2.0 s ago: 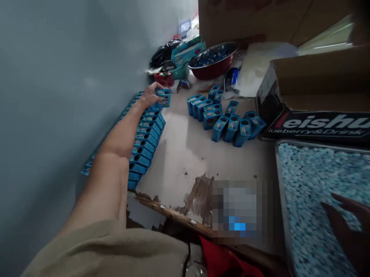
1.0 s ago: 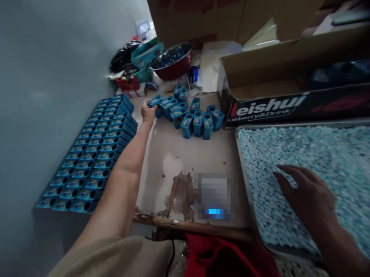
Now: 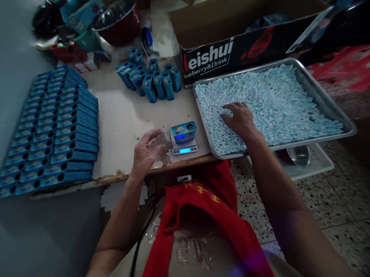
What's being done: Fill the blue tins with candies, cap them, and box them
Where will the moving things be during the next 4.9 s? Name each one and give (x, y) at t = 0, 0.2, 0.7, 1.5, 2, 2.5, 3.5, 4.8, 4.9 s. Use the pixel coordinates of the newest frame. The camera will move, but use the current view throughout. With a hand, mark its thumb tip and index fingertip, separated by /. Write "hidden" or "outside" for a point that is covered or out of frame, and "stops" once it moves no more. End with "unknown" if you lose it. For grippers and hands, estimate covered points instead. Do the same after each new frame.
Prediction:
blue candy tin: (184, 132) (184, 132) (184, 132) (185, 132) (216, 106) (217, 106) (180, 133) stops
left hand: (166, 146)/(160, 131) (155, 151)/(150, 145) (150, 149)/(146, 145) (184, 138)/(179, 129) (211, 109)/(218, 109) (206, 110)/(214, 109) (172, 140)/(159, 125) (162, 145)/(150, 135) (172, 145)/(158, 131)
right hand: (221, 115)/(220, 108) (213, 122)/(215, 114) (225, 125)/(223, 123) (213, 128)/(211, 125) (230, 108)/(225, 110) (228, 104)/(223, 109) (217, 112)/(217, 113) (198, 121)/(197, 119) (209, 116)/(206, 114)

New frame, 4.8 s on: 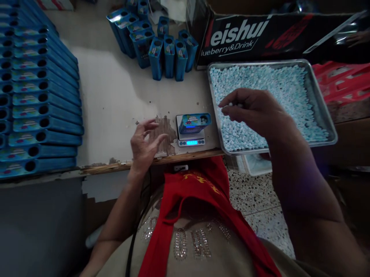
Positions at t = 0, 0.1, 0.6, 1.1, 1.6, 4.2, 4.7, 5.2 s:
blue candy tin: (195, 123) (195, 123) (226, 109) (225, 97) (194, 121) (247, 96) (225, 95) (194, 120)
handful of pale blue candies: hidden hidden hidden hidden hidden hidden (233, 112) (242, 112)
left hand: (168, 133)/(155, 120) (179, 134)/(165, 116) (215, 112)/(224, 111) (213, 104)/(213, 91) (196, 129)/(183, 119) (238, 100)/(242, 101) (216, 101)/(213, 89) (194, 127)/(181, 118)
right hand: (221, 111)/(219, 109) (232, 107)/(229, 105) (235, 98)/(224, 106) (231, 100)/(231, 103) (232, 108)/(230, 105) unknown

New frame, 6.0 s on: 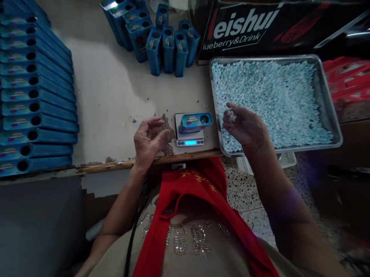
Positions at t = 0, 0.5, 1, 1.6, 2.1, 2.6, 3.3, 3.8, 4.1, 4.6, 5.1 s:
blue candy tin: (195, 122) (195, 122) (195, 122) (187, 111) outside hidden hidden hidden hidden hidden hidden
blue candy tin: (114, 19) (114, 19) (114, 19) (114, 19) (114, 19) (114, 19) (96, 36) (153, 71) (151, 68) (191, 105) (195, 121)
blue candy tin: (124, 24) (124, 24) (124, 24) (124, 24) (124, 24) (124, 24) (105, 49) (159, 81) (157, 67) stops
left hand: (171, 130)/(160, 120) (172, 132)/(168, 125) (176, 133)/(169, 125) (189, 118)/(189, 105) (45, 0)/outside (83, 18)/(74, 3) (109, 51)/(93, 30) (153, 88)/(162, 69) (161, 85)/(160, 75) (187, 110)/(191, 107) (189, 124)/(196, 106)
right hand: (228, 108)/(229, 106) (218, 104)/(220, 107) (203, 113)/(207, 113) unknown

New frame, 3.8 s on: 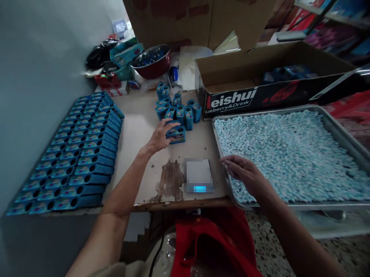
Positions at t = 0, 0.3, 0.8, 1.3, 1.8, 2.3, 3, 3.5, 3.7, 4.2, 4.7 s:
blue candy tin: (173, 129) (171, 128) (199, 156) (203, 170) (204, 171) (204, 171) (203, 170) (245, 145) (245, 145) (231, 142) (200, 167)
blue candy tin: (176, 136) (175, 128) stops
left hand: (173, 138)/(179, 127) (178, 137)/(178, 131) (196, 159)/(199, 158) (199, 171)/(202, 158) (164, 170)/(164, 169) (162, 171)/(162, 171) (203, 174)/(199, 162) (237, 148)/(249, 149) (238, 147)/(248, 147) (227, 145)/(219, 135) (201, 172)/(191, 161)
right hand: (222, 161)/(222, 165) (236, 153)/(234, 155) (241, 155)/(241, 158) (235, 160)/(238, 155) (214, 157)/(223, 162) (208, 164)/(214, 167) (232, 156)/(234, 153) (253, 144)/(247, 147) (252, 146)/(248, 148) (254, 144)/(247, 146) (246, 155)/(245, 151)

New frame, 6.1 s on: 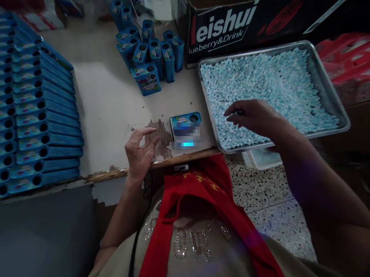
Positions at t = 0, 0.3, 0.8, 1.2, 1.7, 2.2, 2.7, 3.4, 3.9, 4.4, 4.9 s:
blue candy tin: (187, 123) (187, 123) (187, 123) (187, 123) (187, 123) (187, 123) (187, 123) (184, 120) outside (41, 56) hidden
blue candy tin: (146, 79) (146, 79) (146, 79) (146, 79) (146, 79) (146, 79) (146, 79) (146, 79) (146, 79) (146, 79) (143, 86)
left hand: (159, 136)/(156, 131) (160, 138)/(159, 132) (160, 137)/(159, 134) (160, 138)/(159, 134) (159, 139)/(157, 135) (161, 135)/(159, 133) (169, 132)/(168, 128) (188, 128)/(186, 115) (7, 3)/outside (55, 58)/(53, 56) (137, 90)/(133, 80)
right hand: (226, 119)/(223, 119) (210, 116)/(208, 117) (200, 117)/(200, 117) (202, 115)/(195, 117) (186, 120)/(193, 120) (203, 110)/(207, 109) (208, 106)/(205, 106) (211, 99)/(208, 102) unknown

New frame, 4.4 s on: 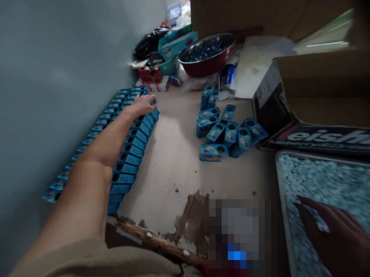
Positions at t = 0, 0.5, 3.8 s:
blue candy tin: (213, 152) (213, 153) (242, 207)
left hand: (157, 107)/(156, 105) (205, 155)/(204, 140) unknown
right hand: (298, 209)/(294, 200) (299, 205)/(292, 197) (297, 202)/(306, 192)

